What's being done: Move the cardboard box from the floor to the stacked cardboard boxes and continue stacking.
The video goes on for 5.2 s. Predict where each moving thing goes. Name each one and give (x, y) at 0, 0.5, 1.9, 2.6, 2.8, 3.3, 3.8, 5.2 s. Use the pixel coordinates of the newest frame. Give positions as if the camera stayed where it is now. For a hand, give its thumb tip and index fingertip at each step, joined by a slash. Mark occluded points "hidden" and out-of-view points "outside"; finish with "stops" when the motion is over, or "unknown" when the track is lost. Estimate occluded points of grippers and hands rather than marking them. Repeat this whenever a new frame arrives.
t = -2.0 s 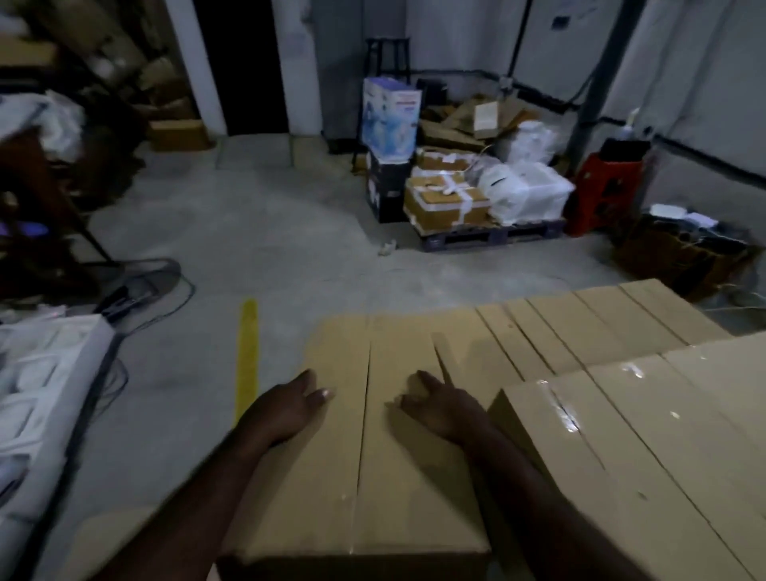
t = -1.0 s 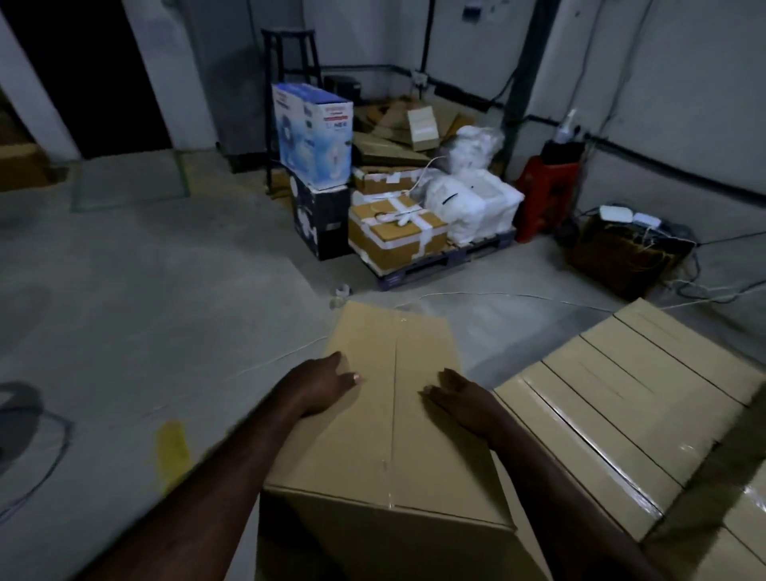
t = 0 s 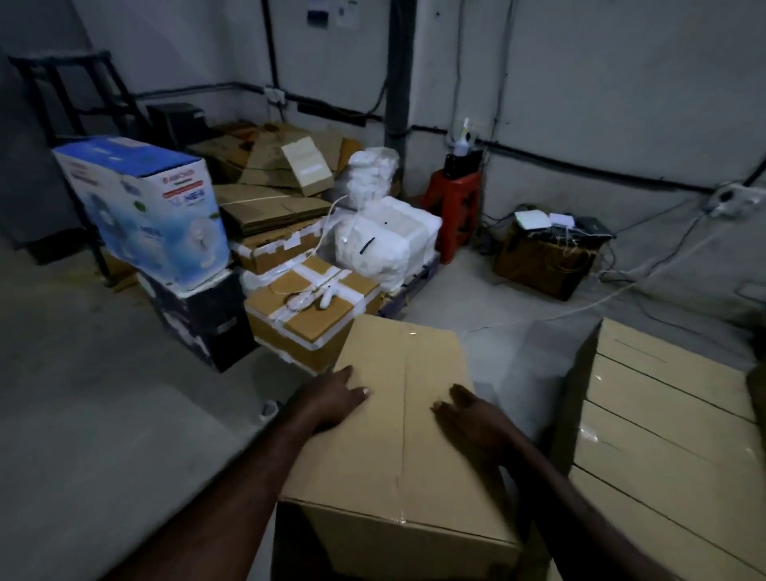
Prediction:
taped brown cardboard box: (402, 437) (439, 348) (650, 234) (707, 279) (711, 292) (715, 309) (720, 316) (709, 311)
left hand: (371, 383)/(349, 362) (425, 302)/(417, 288) (662, 212)/(660, 215) (686, 265)/(706, 270) (688, 278)/(709, 283) (694, 293)/(709, 294) (694, 298)/(716, 302) (678, 291)/(700, 292)
right hand: (437, 402)/(451, 407) (472, 334)/(498, 334) (687, 233)/(717, 251) (700, 282)/(728, 301) (696, 293)/(722, 312) (695, 311)/(720, 329) (702, 317)/(727, 335) (689, 313)/(711, 329)

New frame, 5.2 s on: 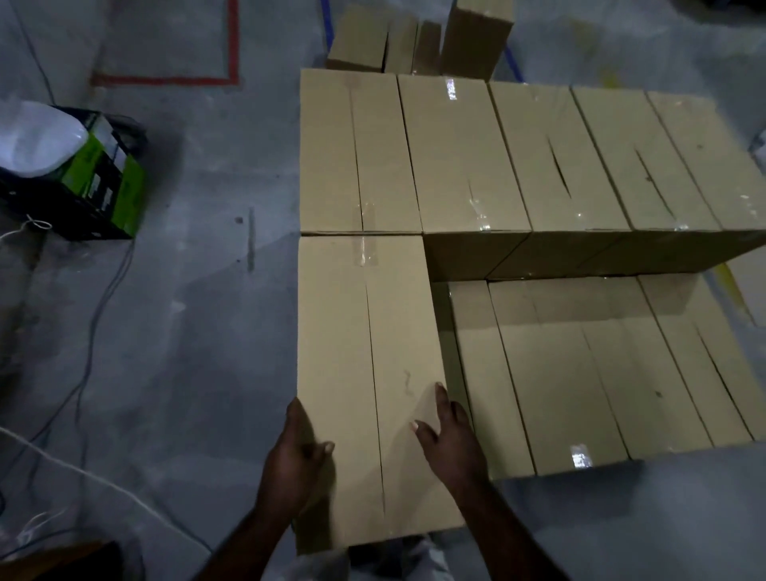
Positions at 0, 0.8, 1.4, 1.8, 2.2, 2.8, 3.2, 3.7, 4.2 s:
taped brown cardboard box: (375, 383) (376, 418) (382, 430) (380, 437) (386, 438) stops
left hand: (332, 445)/(291, 398) (342, 573)/(313, 524) (332, 512)/(314, 487) (331, 508)/(317, 486) (332, 518)/(317, 488) (329, 509)/(318, 493) stops
right hand: (416, 419)/(443, 380) (431, 546)/(453, 492) (404, 502)/(423, 483) (408, 505)/(425, 474) (413, 495)/(429, 474) (416, 490)/(430, 473) (418, 487)/(431, 471) (418, 487)/(430, 473) (417, 487)/(431, 478)

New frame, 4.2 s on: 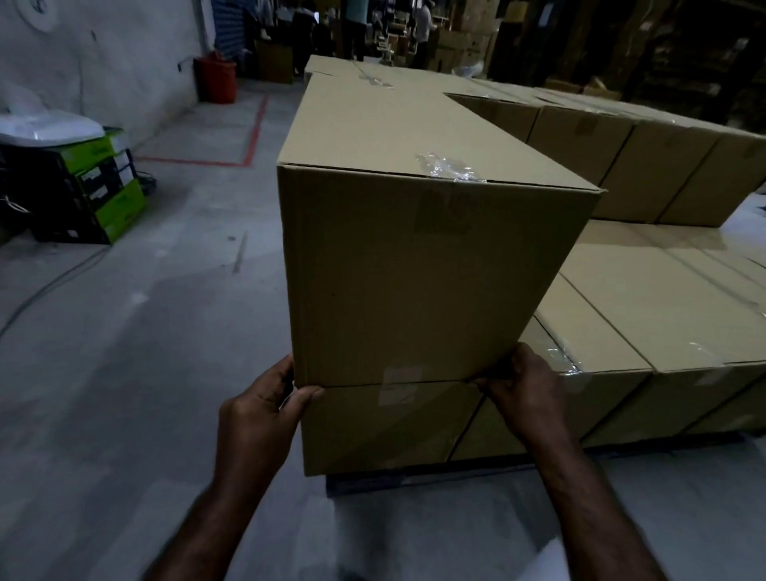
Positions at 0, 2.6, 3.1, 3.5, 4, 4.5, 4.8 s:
taped brown cardboard box: (419, 210) hidden hidden hidden (393, 119) outside outside

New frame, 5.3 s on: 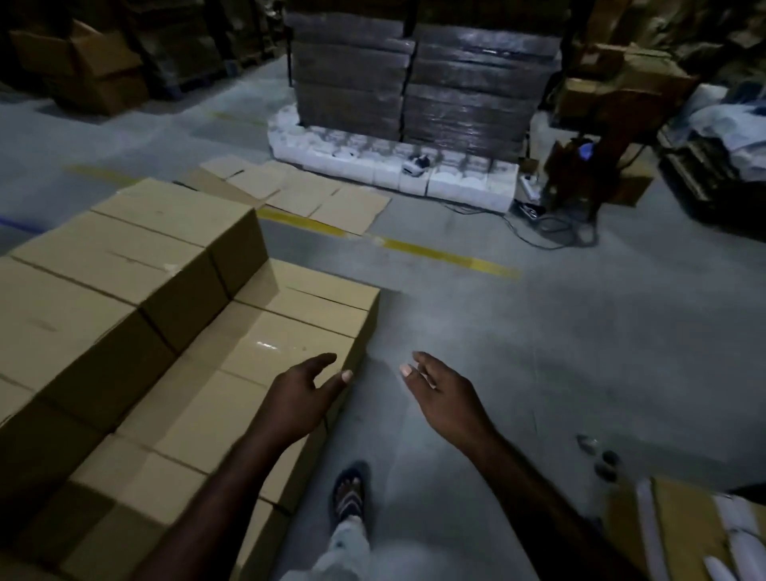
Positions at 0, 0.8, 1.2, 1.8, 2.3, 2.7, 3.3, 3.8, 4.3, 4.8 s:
left hand: (349, 371)/(335, 350) (434, 168)/(428, 168) (432, 124)/(423, 131) (356, 80)/(350, 89) (265, 68)/(256, 83) (183, 74)/(180, 83) (34, 70)/(41, 69) outside outside outside
right hand: (402, 366)/(413, 353) (482, 169)/(481, 177) (468, 125)/(467, 136) (377, 80)/(379, 90) (275, 65)/(283, 75) (190, 69)/(193, 72) (64, 74)/(71, 79) outside outside outside

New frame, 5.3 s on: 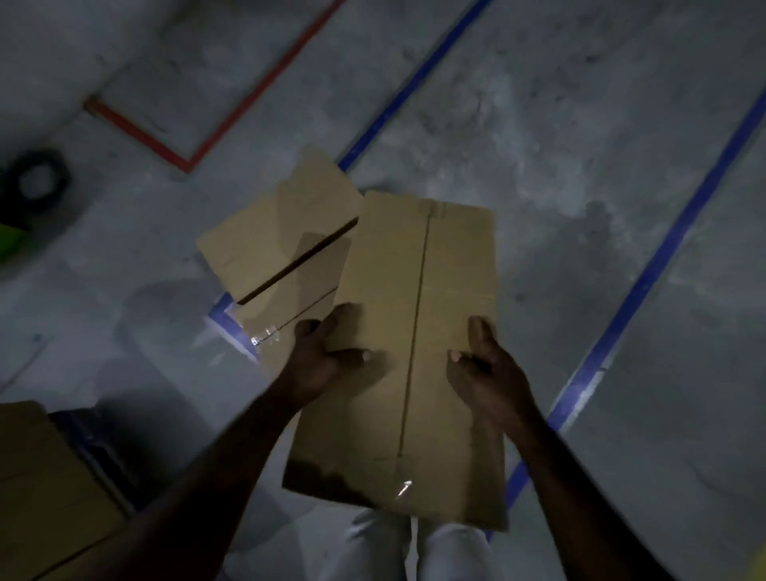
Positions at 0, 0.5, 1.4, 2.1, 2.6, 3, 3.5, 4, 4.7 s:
taped brown cardboard box: (409, 353) (282, 432) outside hidden hidden hidden hidden hidden hidden
left hand: (374, 360)/(352, 307) (100, 536)/(80, 460) unknown
right hand: (453, 353)/(475, 319) (260, 428)/(284, 291) unknown

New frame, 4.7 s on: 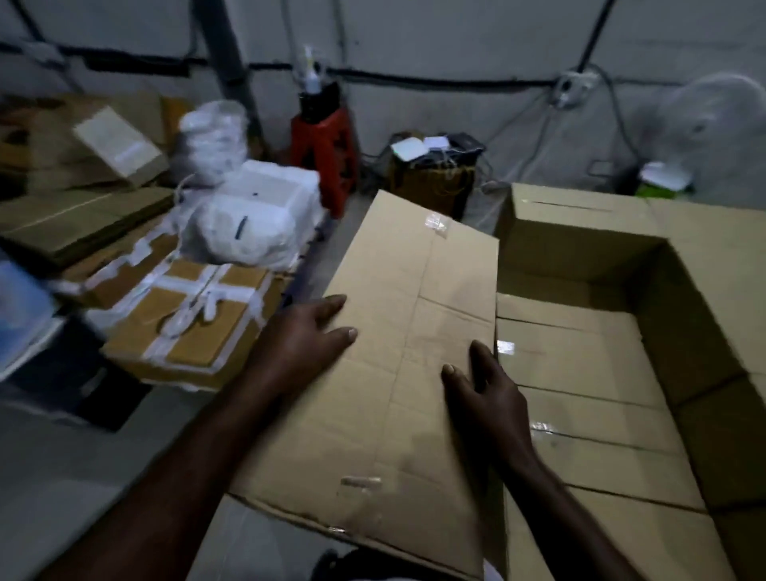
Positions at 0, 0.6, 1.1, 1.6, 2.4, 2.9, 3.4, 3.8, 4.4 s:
taped brown cardboard box: (393, 383) (503, 255) (573, 223) (591, 226) (597, 234) (595, 240) (595, 238) (588, 236) (584, 236)
left hand: (356, 331)/(342, 295) (506, 214)/(510, 193) (568, 204)/(581, 193) (575, 219)/(590, 217) (574, 227)/(588, 226) (573, 231)/(578, 238) (509, 221)/(544, 228) (511, 226)/(540, 230) (512, 227)/(539, 230)
right hand: (447, 369)/(473, 339) (548, 257)/(577, 260) (599, 232)/(627, 246) (593, 240)/(617, 254) (588, 254)/(610, 269) (586, 262)/(609, 277) (534, 249)/(561, 264) (516, 253)/(556, 253) (518, 252)/(553, 257)

